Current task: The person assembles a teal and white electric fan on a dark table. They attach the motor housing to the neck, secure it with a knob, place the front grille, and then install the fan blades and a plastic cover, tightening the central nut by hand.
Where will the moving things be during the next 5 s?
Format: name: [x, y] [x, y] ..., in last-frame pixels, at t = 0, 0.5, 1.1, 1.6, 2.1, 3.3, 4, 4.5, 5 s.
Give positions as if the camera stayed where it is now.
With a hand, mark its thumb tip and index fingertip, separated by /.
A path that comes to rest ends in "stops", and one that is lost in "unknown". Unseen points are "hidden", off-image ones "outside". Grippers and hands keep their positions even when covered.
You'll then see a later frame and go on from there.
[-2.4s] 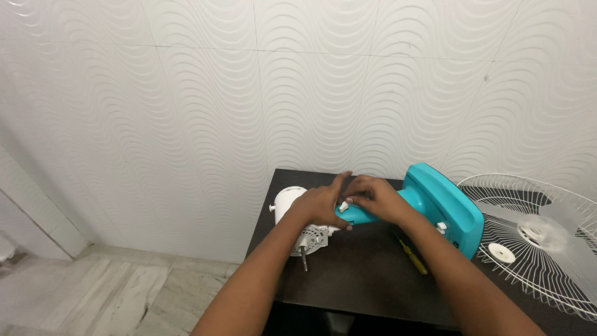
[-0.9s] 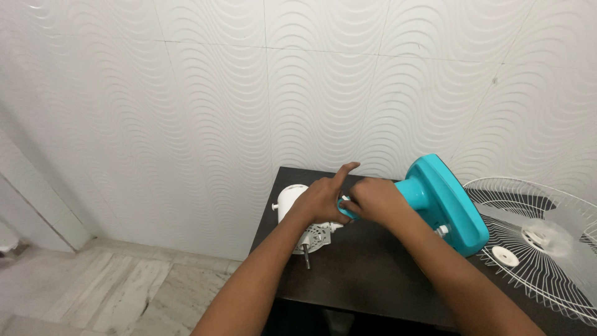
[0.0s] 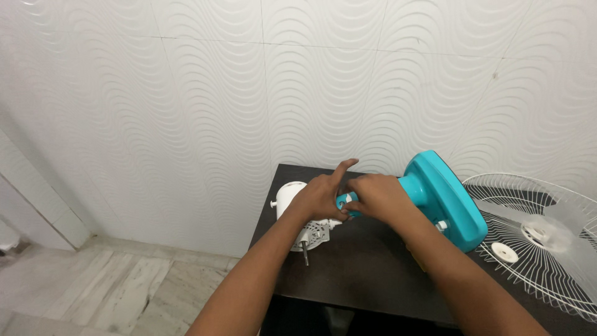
right hand: [346, 211]/[348, 195] [341, 198]/[359, 195] [340, 207]/[348, 211] [360, 211]/[354, 209] [356, 209]/[345, 206] [346, 217]/[354, 208] [344, 207]/[357, 211] [364, 198]/[359, 197] [359, 200]/[352, 193]

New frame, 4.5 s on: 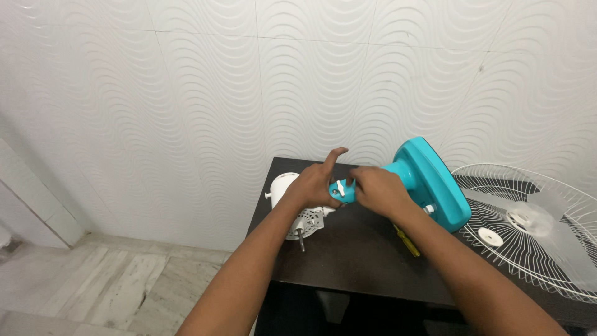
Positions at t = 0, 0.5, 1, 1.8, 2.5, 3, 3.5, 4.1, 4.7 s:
right hand: [359, 187]/[354, 185] [354, 188]/[348, 182] [352, 191]/[355, 191] [365, 193]/[363, 191] [336, 194]/[350, 195] [339, 196]/[350, 198] [339, 193]/[339, 185] [340, 195]/[338, 185] [342, 185]/[355, 186]

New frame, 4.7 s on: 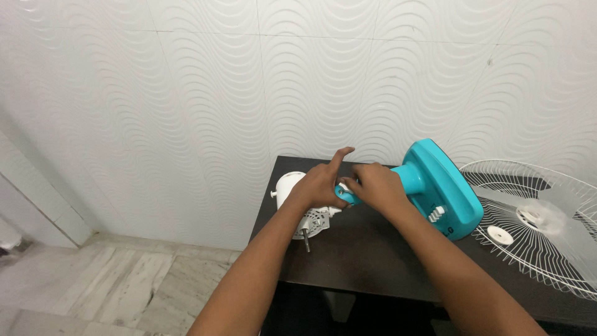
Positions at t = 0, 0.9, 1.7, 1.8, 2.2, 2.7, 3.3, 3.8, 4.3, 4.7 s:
translucent three-blade propeller: [540, 217] [540, 217] [540, 217] [540, 217] [540, 217] [540, 217] [540, 217] [540, 217] [549, 213] outside
left hand: [344, 206]/[351, 148] [341, 206]/[350, 148] [345, 176]/[336, 156] [337, 194]/[328, 171] [310, 238]/[318, 233] [317, 186]/[316, 183] [324, 166]/[312, 150] [333, 191]/[309, 160] [330, 189]/[303, 157] [330, 190]/[311, 160]
right hand: [345, 182]/[358, 184] [345, 193]/[358, 188] [439, 190]/[452, 170] [449, 196]/[480, 171] [436, 218]/[464, 202] [446, 146]/[466, 123] [457, 159]/[477, 141] [518, 185]/[532, 172] [546, 239]/[576, 219] outside

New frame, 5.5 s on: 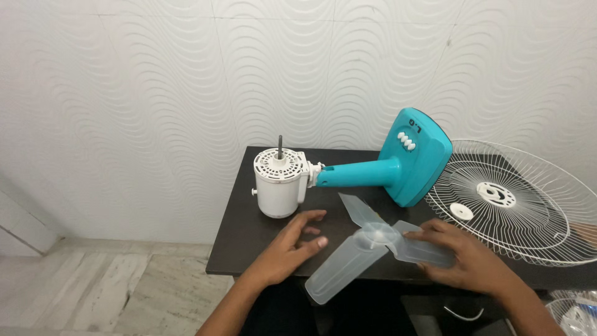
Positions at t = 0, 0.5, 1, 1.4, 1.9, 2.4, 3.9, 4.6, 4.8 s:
translucent three-blade propeller: [377, 237] [357, 219] [352, 215] stops
round white blade cap: [461, 211] [461, 211] [454, 215] [417, 197] [355, 202] [331, 217] hidden [311, 218] [311, 218]
white plastic ring nut: [495, 193] [495, 193] [495, 193] [495, 193] [495, 193] [495, 193] [485, 192] [359, 202] [360, 203]
left hand: [323, 242]/[323, 215] [339, 260]/[338, 233] [344, 247]/[339, 226] [337, 232]/[335, 220] [336, 237]/[335, 224] [333, 233]/[329, 205] [332, 224]/[333, 212] [353, 244]/[348, 219] [355, 242]/[350, 219]
right hand: [419, 269]/[402, 233] [397, 243]/[399, 222] [451, 221]/[457, 213] [418, 209]/[421, 199] [364, 216]/[361, 208] [343, 214]/[341, 206] [478, 205]/[488, 193] [364, 216]/[357, 204] [377, 214]/[374, 203]

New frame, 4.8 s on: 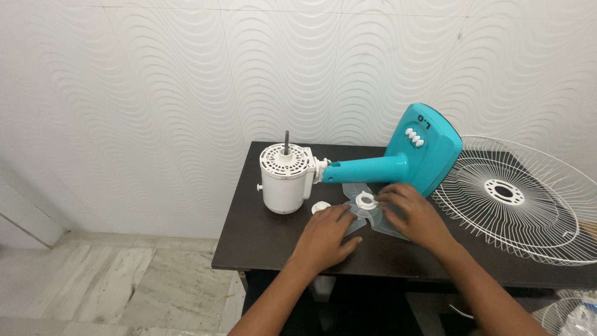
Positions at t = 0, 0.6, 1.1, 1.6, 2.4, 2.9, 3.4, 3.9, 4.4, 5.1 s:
teal fan stand with white motor: [367, 170] [367, 170] [367, 170] [367, 170] [367, 170] [367, 170] [361, 179] [355, 178] [359, 178] [361, 178]
white wire fan grille: [504, 192] [510, 191] outside [275, 133] [264, 137] [268, 156] [276, 161] [275, 165] [273, 162] [270, 161]
left hand: [360, 240]/[354, 217] [293, 190]/[284, 164] [286, 188]/[272, 162] [237, 183]/[190, 160] [218, 199]/[195, 186] [229, 212]/[208, 195] [291, 214]/[262, 178] [299, 210]/[276, 174] stops
right hand: [382, 211]/[379, 200] [484, 235]/[489, 227] [542, 166]/[544, 144] [349, 210]/[339, 194] [353, 220]/[354, 217] [355, 218]/[349, 211] [365, 219]/[351, 211] [365, 221]/[359, 213] [346, 240]/[346, 230] [310, 253]/[311, 232]

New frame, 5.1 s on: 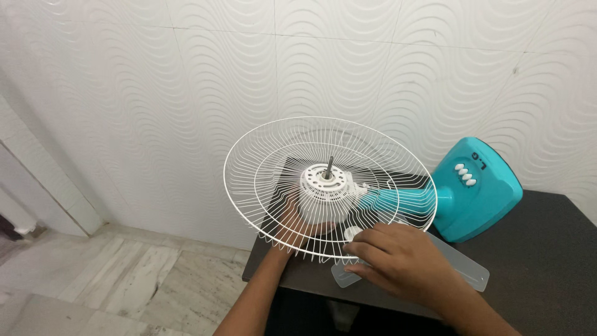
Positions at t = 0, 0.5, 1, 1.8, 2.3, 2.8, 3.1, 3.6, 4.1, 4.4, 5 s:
right hand: [348, 271]/[351, 251] [378, 271]/[367, 254] [363, 268]/[360, 253] [349, 269]/[351, 253] [355, 273]/[355, 260] [402, 258]/[397, 250] [400, 259]/[394, 252] [374, 271]/[369, 260] [386, 273]/[365, 236] [409, 251]/[386, 232] [361, 267]/[342, 243]

